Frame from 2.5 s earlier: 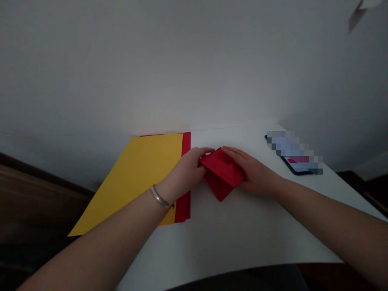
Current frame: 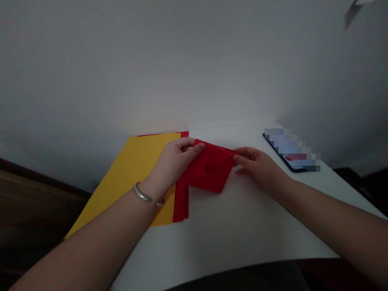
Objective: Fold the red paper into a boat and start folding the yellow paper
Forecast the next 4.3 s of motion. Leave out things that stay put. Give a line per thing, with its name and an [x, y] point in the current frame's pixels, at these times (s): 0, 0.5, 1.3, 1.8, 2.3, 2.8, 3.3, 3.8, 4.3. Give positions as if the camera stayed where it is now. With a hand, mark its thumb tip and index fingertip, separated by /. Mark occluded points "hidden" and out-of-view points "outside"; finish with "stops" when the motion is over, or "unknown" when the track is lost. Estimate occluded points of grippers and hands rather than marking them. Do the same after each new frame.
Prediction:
folded red paper: [210, 167] [210, 166] [213, 167] [212, 167] [211, 168] [212, 164] [214, 159] [221, 156] [219, 158]
left hand: [207, 145]/[204, 152] [207, 143]/[206, 148] [208, 145]/[203, 150] [207, 143]/[201, 149] [208, 145]/[204, 148] [206, 143]/[197, 146] [202, 142]/[203, 139] [215, 160]/[218, 158] [224, 160]/[228, 150]
right hand: [231, 157]/[229, 154] [230, 158]/[226, 160] [231, 157]/[229, 156] [232, 155]/[235, 161] [231, 157]/[231, 160] [233, 156]/[234, 157] [236, 156]/[239, 157] [240, 155]/[238, 152] [232, 160]/[230, 156]

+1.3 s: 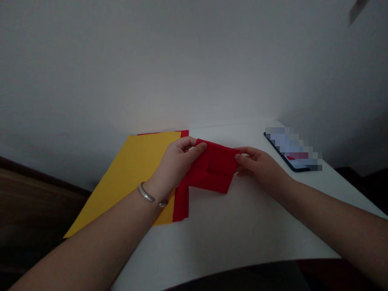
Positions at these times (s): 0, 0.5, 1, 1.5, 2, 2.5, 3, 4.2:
folded red paper: [213, 167] [212, 167] [211, 168] [213, 163] [214, 159] [221, 156] [219, 158] [225, 154]
left hand: [209, 144]/[203, 149] [207, 142]/[201, 148] [209, 144]/[204, 148] [206, 142]/[197, 146] [202, 141]/[203, 138] [215, 160]/[219, 158] [225, 159]/[229, 149] [225, 170]/[229, 165]
right hand: [232, 157]/[230, 155] [233, 155]/[236, 161] [232, 157]/[231, 160] [234, 156]/[235, 157] [237, 155]/[240, 156] [241, 154]/[239, 151] [233, 160]/[231, 156] [235, 159]/[231, 157]

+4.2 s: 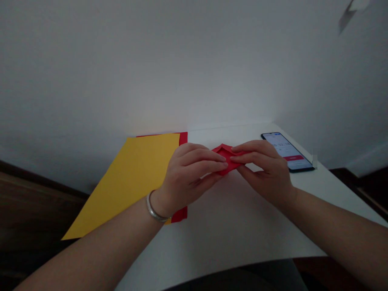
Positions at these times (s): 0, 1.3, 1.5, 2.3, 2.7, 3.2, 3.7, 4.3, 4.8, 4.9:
folded red paper: [226, 159] [227, 158] [227, 157] [225, 160] [220, 166] [222, 173] [219, 169] stops
left hand: [226, 175]/[230, 171] [224, 169]/[229, 166] [230, 173]/[232, 172] [218, 163]/[218, 152] [205, 154]/[207, 146] [215, 189]/[216, 155] [203, 167]/[211, 154] [198, 164]/[206, 154] [204, 168]/[210, 157] [204, 168]/[210, 157]
right hand: [236, 164]/[232, 162] [233, 168]/[231, 163] [234, 171]/[231, 167] [236, 160]/[231, 156] [231, 158]/[229, 150] [233, 162]/[225, 159] [227, 176]/[219, 158] [238, 168]/[221, 163] [239, 166]/[222, 161] [238, 167]/[224, 160]

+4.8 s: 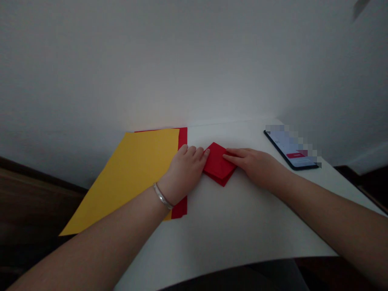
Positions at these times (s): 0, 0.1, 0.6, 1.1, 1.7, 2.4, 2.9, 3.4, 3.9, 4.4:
left hand: [203, 163]/[209, 152] [202, 162]/[209, 152] [194, 158]/[195, 158] [202, 166]/[207, 161] [219, 171]/[216, 152] [221, 174]/[217, 153] [196, 163]/[199, 157] [199, 159]/[202, 155] [198, 160]/[204, 153] [200, 165]/[211, 156]
right hand: [239, 161]/[222, 156] [237, 161]/[223, 155] [242, 158]/[233, 158] [244, 160]/[235, 162] [238, 161]/[231, 162] [227, 165]/[218, 151] [234, 173]/[222, 150] [235, 160]/[221, 148] [243, 156]/[224, 149] [244, 161]/[222, 155]

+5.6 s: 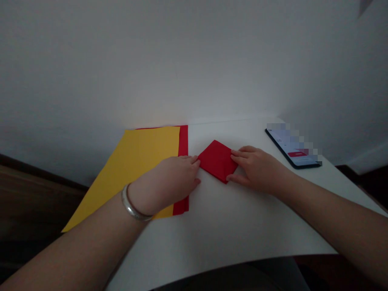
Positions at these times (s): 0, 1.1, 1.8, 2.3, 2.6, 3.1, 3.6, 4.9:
folded red paper: [218, 161] [216, 160] [218, 162] [217, 161] [216, 160] [222, 159] [223, 160] [212, 149]
left hand: [200, 176]/[201, 172] [230, 202]/[226, 169] [231, 213]/[235, 172] unknown
right hand: [226, 176]/[230, 159] [239, 168]/[235, 164] [235, 164]/[229, 150] [220, 155]/[216, 141] [223, 156]/[216, 142] [228, 156]/[221, 154] [227, 168]/[214, 153] [231, 149]/[230, 148]

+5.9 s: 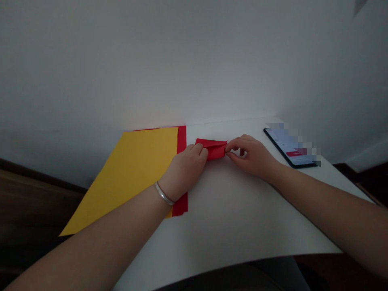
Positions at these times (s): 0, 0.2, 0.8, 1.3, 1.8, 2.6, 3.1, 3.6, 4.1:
folded red paper: [212, 150] [212, 150] [213, 149] [210, 149] [212, 148] [212, 147] [212, 148] [216, 156] [216, 156]
left hand: [201, 159]/[203, 159] [202, 160]/[204, 158] [212, 173]/[218, 154] [218, 185]/[215, 159] [219, 187]/[211, 159] [209, 177]/[198, 165] [194, 166]/[191, 171] [212, 169]/[209, 154] [220, 177]/[219, 156]
right hand: [230, 154]/[226, 155] [223, 157]/[223, 161] [221, 157]/[223, 154] [227, 152]/[224, 138] [226, 166]/[227, 168] [226, 159]/[226, 160] [223, 169]/[216, 156] [228, 159]/[216, 147] [218, 178]/[219, 154]

